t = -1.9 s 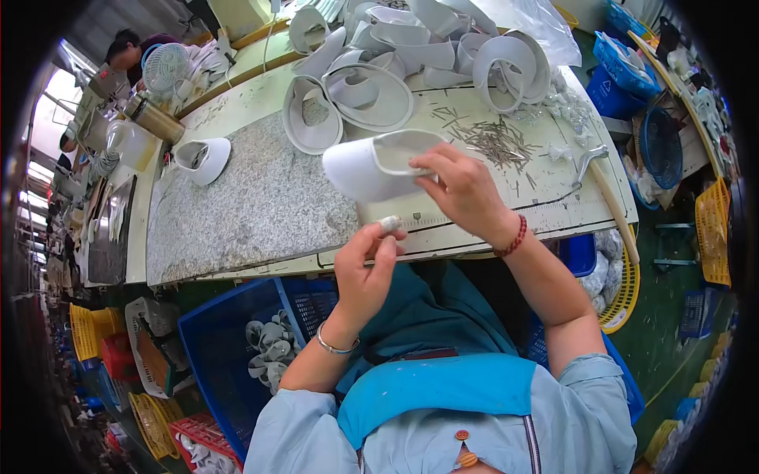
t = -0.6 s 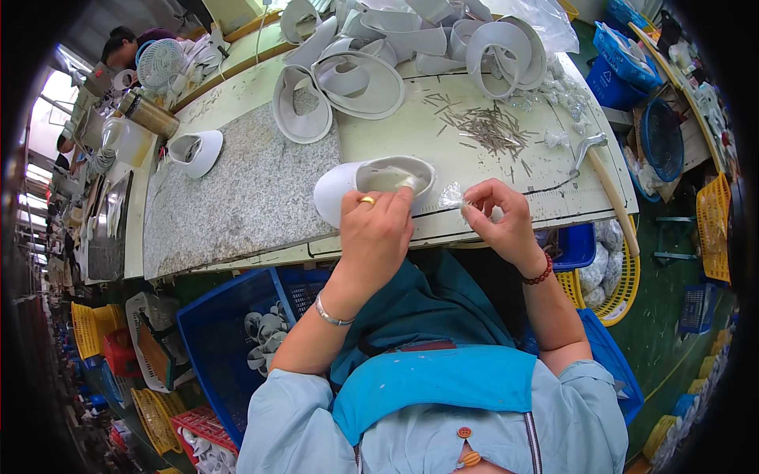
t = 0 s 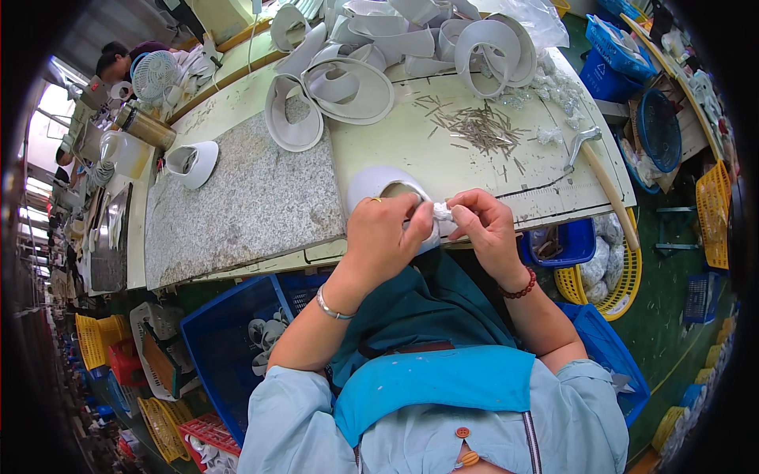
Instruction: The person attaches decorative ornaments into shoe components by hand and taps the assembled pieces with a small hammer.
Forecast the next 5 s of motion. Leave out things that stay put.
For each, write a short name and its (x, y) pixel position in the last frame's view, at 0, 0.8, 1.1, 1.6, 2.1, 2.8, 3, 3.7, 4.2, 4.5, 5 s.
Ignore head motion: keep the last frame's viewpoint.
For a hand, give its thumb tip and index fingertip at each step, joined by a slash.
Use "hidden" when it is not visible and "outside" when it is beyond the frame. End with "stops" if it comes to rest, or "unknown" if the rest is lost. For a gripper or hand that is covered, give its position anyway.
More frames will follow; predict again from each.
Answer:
white shoe upper: (389, 197) (427, 205) (424, 209) (427, 226) (430, 240) (440, 249) (438, 249) (439, 249) (437, 250) (438, 252) (443, 247)
small sparkly white ornament: (442, 217) (416, 242) (413, 256) (425, 225) (434, 242) (436, 239) (435, 241) (449, 234) (439, 240) (440, 241) (450, 232)
left hand: (426, 217)/(415, 216) (388, 221)/(392, 191) (404, 188)/(416, 183) (405, 205)/(427, 203) (407, 234)/(405, 176) (417, 242)/(428, 216) (419, 237)/(429, 220) (434, 241)/(432, 232) (433, 238)/(429, 234) (433, 237)/(433, 231) (439, 235)/(437, 225)
right hand: (452, 212)/(446, 210) (433, 252)/(428, 242) (428, 263)/(422, 257) (439, 236)/(437, 227) (452, 238)/(450, 230) (448, 243)/(455, 228) (448, 248)/(453, 230) (461, 231)/(465, 212) (457, 240)/(457, 230) (457, 244)/(454, 233) (449, 244)/(456, 220)

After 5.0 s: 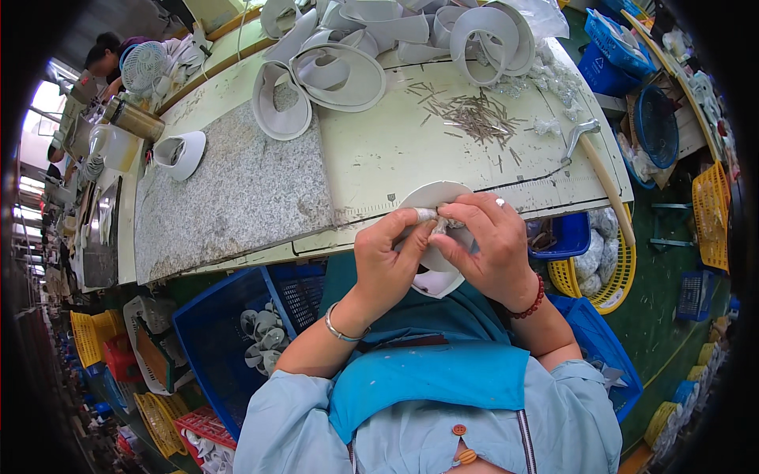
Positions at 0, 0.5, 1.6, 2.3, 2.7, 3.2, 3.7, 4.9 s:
white shoe upper: (435, 239) (435, 239) (439, 238) (441, 238) (443, 233) (440, 227) (443, 225) (442, 216)
small sparkly white ornament: (442, 224) (448, 220) (452, 228) (452, 236) (450, 243) (450, 234) stops
left hand: (431, 226)/(429, 216) (431, 228)/(430, 218) (435, 236)/(438, 222) (426, 227)/(424, 200) (421, 221)/(429, 210) (429, 235)/(430, 231) (430, 239)/(435, 225) (429, 234)/(429, 217)
right hand: (442, 236)/(449, 211) (446, 232)/(449, 207) (449, 236)/(454, 220) (449, 237)/(455, 228) (455, 252)/(461, 241) (450, 237)/(455, 227) (449, 234)/(459, 229) (456, 240)/(450, 211)

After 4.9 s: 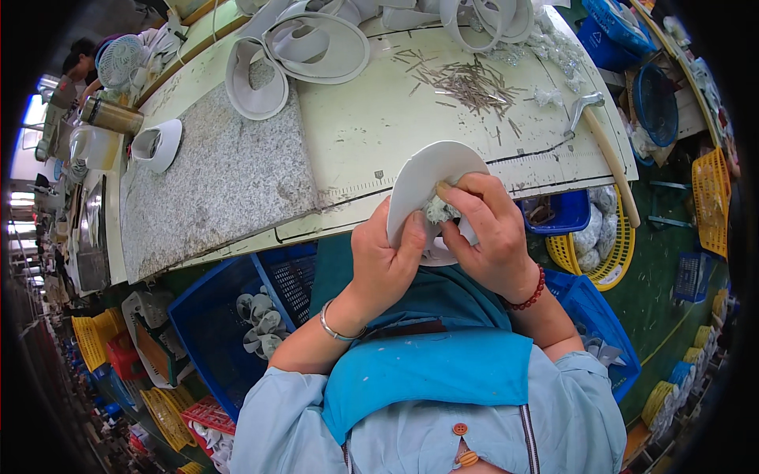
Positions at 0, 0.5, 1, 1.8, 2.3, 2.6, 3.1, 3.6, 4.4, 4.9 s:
white shoe upper: (436, 196) (445, 208) (446, 210) (447, 204) (443, 203) (440, 204) (444, 209) (449, 213) (451, 205) (452, 206)
small sparkly white ornament: (440, 211) (446, 223) (447, 223) (445, 219) (443, 217) (443, 212) (448, 209) (455, 208) (448, 214) (445, 215)
left hand: (422, 215)/(422, 196) (436, 224)/(434, 206) (436, 219)/(436, 209) (437, 214)/(441, 205) (437, 213)/(444, 189) (433, 211)/(438, 195) (435, 219)/(440, 203) (441, 216)/(439, 196) (434, 215)/(427, 200) (447, 225)/(440, 205)
right hand: (452, 221)/(445, 190) (451, 232)/(448, 217) (455, 229)/(450, 220) (452, 226)/(452, 220) (451, 225)/(452, 217) (454, 217)/(452, 208) (463, 214)/(463, 199) (459, 216)/(481, 164) (461, 218)/(463, 205) (460, 216)/(462, 202)

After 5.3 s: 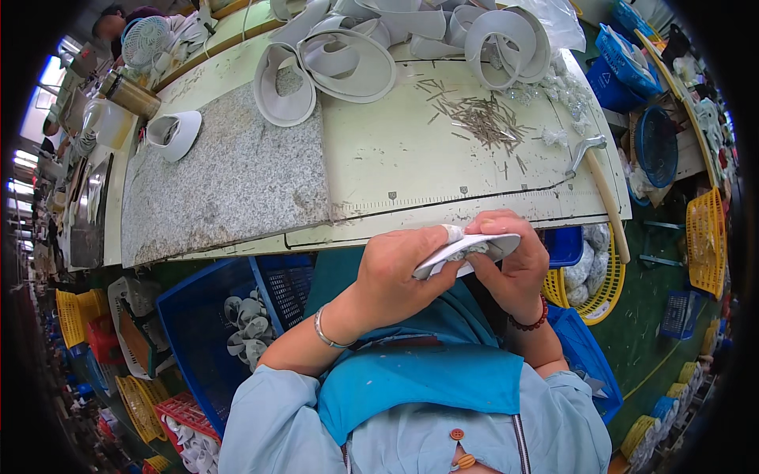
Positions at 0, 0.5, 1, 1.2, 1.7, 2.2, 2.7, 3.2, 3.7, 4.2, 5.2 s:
white shoe upper: (465, 251) (462, 273) (460, 276) (461, 279) (463, 281) (467, 280) (471, 290) (473, 273) (471, 248) (467, 250) (467, 257)
small sparkly white ornament: (471, 251) hidden hidden hidden hidden hidden hidden hidden (471, 262) (469, 260) (462, 269)
left hand: (455, 262)/(456, 235) (446, 267)/(450, 247) (443, 287)/(447, 253) (448, 286)/(452, 254) (442, 292)/(453, 256) (454, 291)/(455, 263) (457, 293)/(461, 269) (456, 278)/(461, 251) (457, 262)/(461, 244) (457, 260)/(458, 248) (453, 262)/(456, 257)
right hand: (466, 253)/(483, 217) (460, 268)/(484, 265) (467, 271)/(485, 270) (469, 273)/(485, 271) (470, 273)/(487, 271) (469, 279)/(489, 271) (474, 290)/(494, 282) (481, 268)/(496, 252) (480, 253)/(480, 247) (482, 260)/(488, 256) (471, 271)/(477, 256)

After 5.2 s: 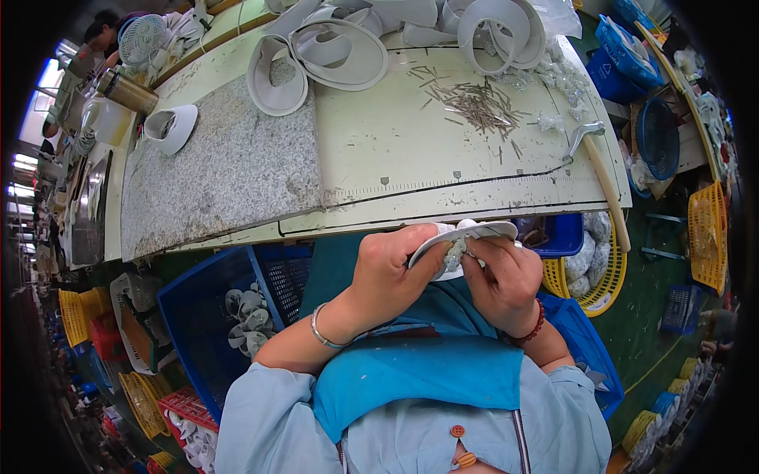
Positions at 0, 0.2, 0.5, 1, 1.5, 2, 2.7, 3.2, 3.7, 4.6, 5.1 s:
left hand: (445, 247)/(448, 242) (448, 250)/(450, 242) (446, 246)/(450, 234) (446, 246)/(449, 232) (445, 247)/(449, 240) (450, 251)/(454, 236) (447, 248)/(451, 230) (444, 246)/(447, 238) (442, 246)/(446, 236) (442, 245)/(445, 239) (439, 231)/(442, 232)
right hand: (464, 257)/(470, 241) (464, 256)/(470, 240) (469, 251)/(474, 240) (463, 253)/(472, 246) (465, 254)/(474, 247) (470, 253)/(478, 258) (466, 272)/(472, 271) (465, 250)/(478, 246) (464, 255)/(476, 261) stops

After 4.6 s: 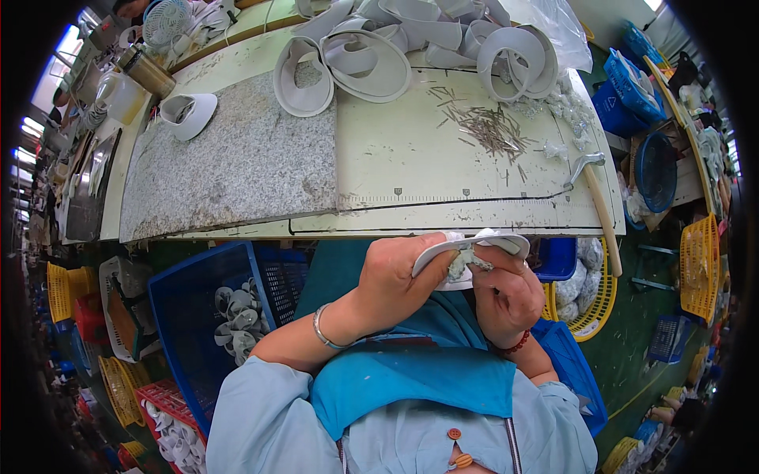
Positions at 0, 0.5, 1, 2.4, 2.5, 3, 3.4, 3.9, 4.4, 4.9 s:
white shoe upper: (467, 251) (466, 244) (464, 237) (464, 226) (463, 226) (463, 226) (463, 231) stops
small sparkly white ornament: (465, 262) (460, 256) (459, 250) (459, 238) (458, 238) (460, 237) (462, 237) (460, 239) stops
left hand: (451, 255)/(454, 249) (449, 241)/(451, 243) (449, 240)/(454, 237) (448, 234)/(454, 226) (449, 234)/(456, 225) (452, 232)/(459, 224) (452, 233)/(462, 225) (452, 235)/(455, 229) (448, 236)/(455, 228) (451, 239)/(460, 232)
right hand: (472, 267)/(482, 274) (473, 264)/(479, 270) (471, 258)/(480, 264) (471, 243)/(479, 246) (470, 244)/(480, 246) (474, 243)/(482, 245) (475, 239)/(481, 240) (472, 244)/(475, 240) (468, 248)/(474, 247) (473, 243)/(476, 242)

